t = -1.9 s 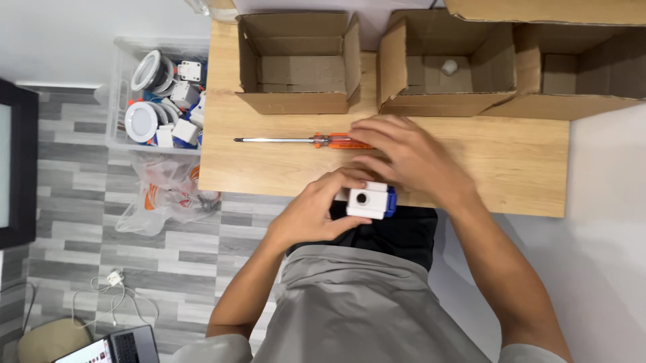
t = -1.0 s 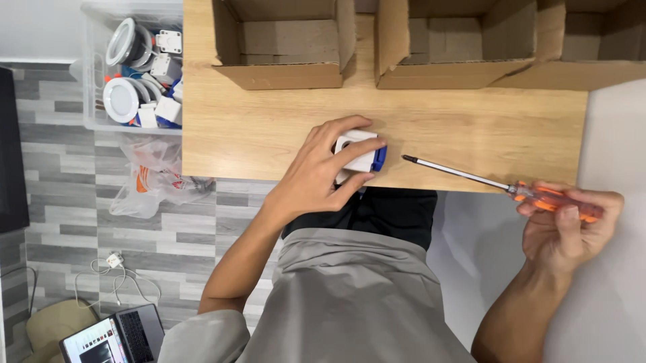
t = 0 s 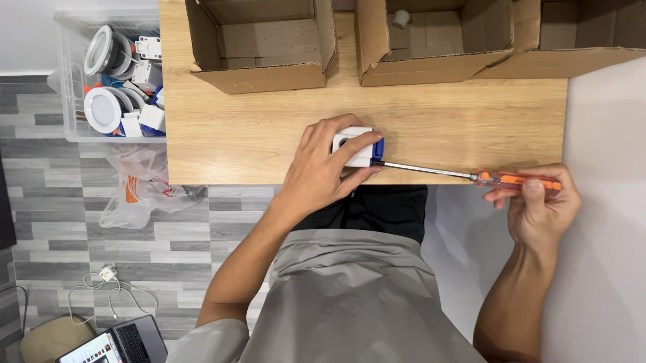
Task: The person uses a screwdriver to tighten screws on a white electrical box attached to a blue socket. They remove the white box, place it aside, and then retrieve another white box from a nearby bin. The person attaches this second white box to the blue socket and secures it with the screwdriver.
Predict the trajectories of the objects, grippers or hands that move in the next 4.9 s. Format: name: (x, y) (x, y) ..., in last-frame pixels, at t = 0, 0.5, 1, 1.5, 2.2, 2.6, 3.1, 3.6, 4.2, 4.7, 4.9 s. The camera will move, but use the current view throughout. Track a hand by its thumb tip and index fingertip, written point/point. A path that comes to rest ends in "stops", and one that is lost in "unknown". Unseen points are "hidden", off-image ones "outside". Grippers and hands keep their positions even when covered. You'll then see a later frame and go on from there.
right hand: (531, 176)/(525, 178) (510, 187)/(526, 177) (514, 176)/(502, 174) (494, 198)/(517, 162) (512, 180)/(527, 173) (522, 160)/(504, 177) (504, 189)/(529, 166) (513, 183)/(525, 174) (522, 164)/(500, 164) (506, 192)/(534, 171) (537, 162)/(519, 155)

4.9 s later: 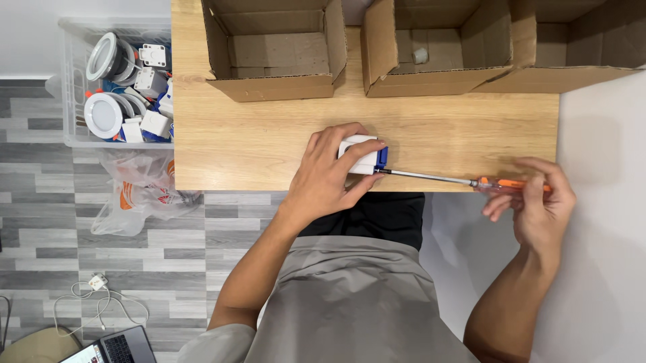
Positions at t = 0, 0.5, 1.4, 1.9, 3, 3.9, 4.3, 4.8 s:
orange-handled screwdriver: (468, 182) (472, 181) (494, 180) (451, 152) (481, 168) (487, 179) (481, 179) (478, 176)
small metal screw: (378, 170) (378, 170) (406, 160) (369, 111) (293, 71) stops
left hand: (380, 171)/(380, 142) (381, 171)/(380, 142) (384, 176)/(377, 138) (361, 141)/(371, 103) (303, 56)/(290, 16) (385, 170)/(386, 145) (397, 178)/(390, 148) (394, 180)/(391, 151)
right hand: (533, 171)/(516, 164) (510, 196)/(534, 180) (542, 200)/(562, 192) (493, 186)/(508, 177) (524, 193)/(539, 186) (560, 184)/(556, 183) (553, 182)/(546, 182) (547, 179)/(540, 180)

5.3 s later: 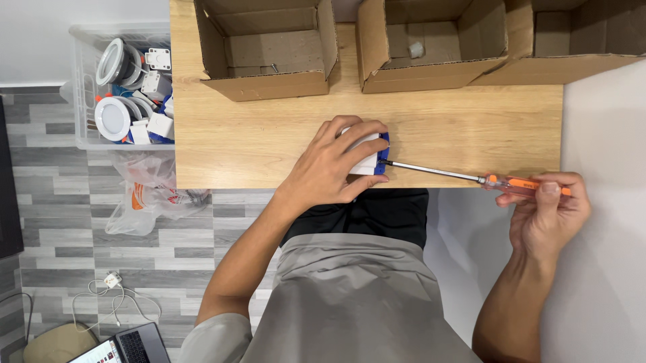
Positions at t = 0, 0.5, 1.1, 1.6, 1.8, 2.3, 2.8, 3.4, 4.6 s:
orange-handled screwdriver: (477, 179) (478, 188) (469, 186) (465, 201) (482, 185) (475, 181) (467, 184) stops
left hand: (387, 177)/(385, 147) (389, 177)/(385, 147) (387, 177)/(383, 150) (387, 177)/(384, 150) (388, 176)/(384, 149) (387, 175)/(382, 150) (386, 174)/(382, 152) (386, 174)/(381, 152) (373, 167)/(381, 152)
right hand: (550, 179)/(537, 185) (547, 194)/(538, 199) (524, 172)/(526, 225) (537, 186)/(525, 208) (561, 177)/(545, 211) (547, 168)/(543, 209) (539, 164)/(503, 203) (505, 195)/(526, 181) (519, 177)/(513, 179)

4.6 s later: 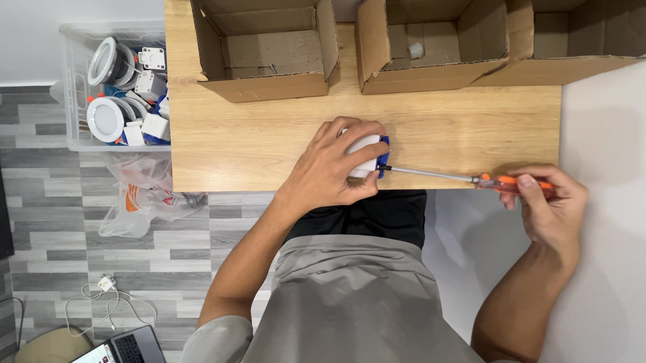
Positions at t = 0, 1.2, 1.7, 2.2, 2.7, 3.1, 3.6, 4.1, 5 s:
orange-handled screwdriver: (469, 179) (475, 178) (472, 179) (471, 174) (471, 176) (467, 175) (478, 172) (474, 165) (508, 157)
small metal screw: hidden hidden (378, 165) (378, 165) (378, 165) (378, 165) (388, 152) (347, 124) (267, 67)
left hand: (376, 167)/(384, 152) (376, 167)/(385, 150) (376, 166)/(385, 149) (376, 166)/(383, 148) (375, 165)/(382, 146) (373, 166)/(381, 145) (375, 163)/(378, 140) (376, 148)/(380, 143) (382, 175)/(374, 127)
right hand: (521, 176)/(514, 178) (510, 196)/(538, 179) (520, 183)/(521, 175) (521, 193)/(521, 158) (509, 194)/(531, 173) (517, 179)/(515, 168) (526, 187)/(535, 183) (526, 183)/(535, 178) (578, 179)/(576, 170)

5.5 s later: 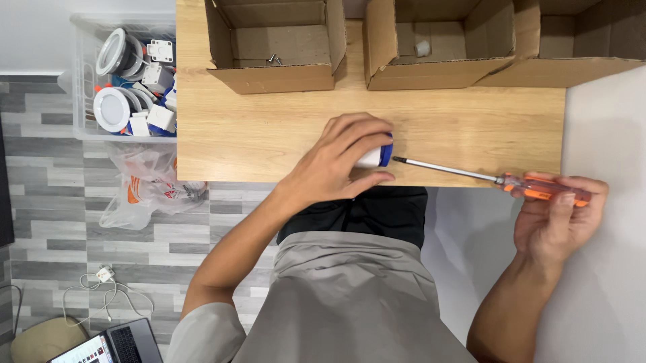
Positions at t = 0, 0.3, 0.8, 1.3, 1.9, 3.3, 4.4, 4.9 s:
orange-handled screwdriver: (493, 178) (485, 184) (478, 181) (473, 177) stops
left hand: (394, 178)/(390, 141) (393, 172)/(393, 148) (391, 172)/(395, 149) (386, 169)/(392, 149) (378, 168)/(392, 151) stops
right hand: (568, 191)/(564, 184) (553, 195)/(553, 188) (542, 189)/(539, 183) (524, 189)/(534, 182) (524, 181)/(518, 177) (516, 193)/(528, 158) (523, 182)/(527, 168) (532, 188)/(529, 156)

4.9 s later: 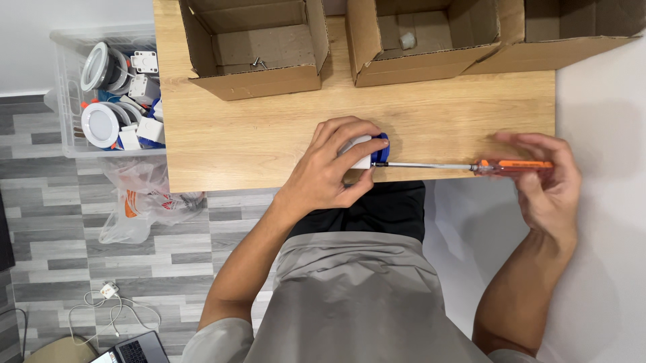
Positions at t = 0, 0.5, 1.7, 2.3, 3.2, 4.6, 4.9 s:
orange-handled screwdriver: (467, 167) (469, 169) (469, 166) (469, 167) (469, 173) (479, 172) (498, 173)
small metal screw: (374, 164) (374, 164) (374, 164) (374, 164) (376, 165) (262, 66) (262, 66)
left hand: (370, 165)/(384, 146) (370, 165)/(382, 146) (370, 165)/(383, 146) (370, 165)/(381, 148) (364, 162)/(374, 161) (375, 178)/(370, 127) (376, 165)/(381, 135)
right hand: (525, 173)/(521, 141) (518, 176)/(527, 165) (520, 190)/(532, 156) (506, 181)/(534, 167) (506, 188)/(536, 184) (521, 194)/(517, 181) (545, 191)/(552, 181)

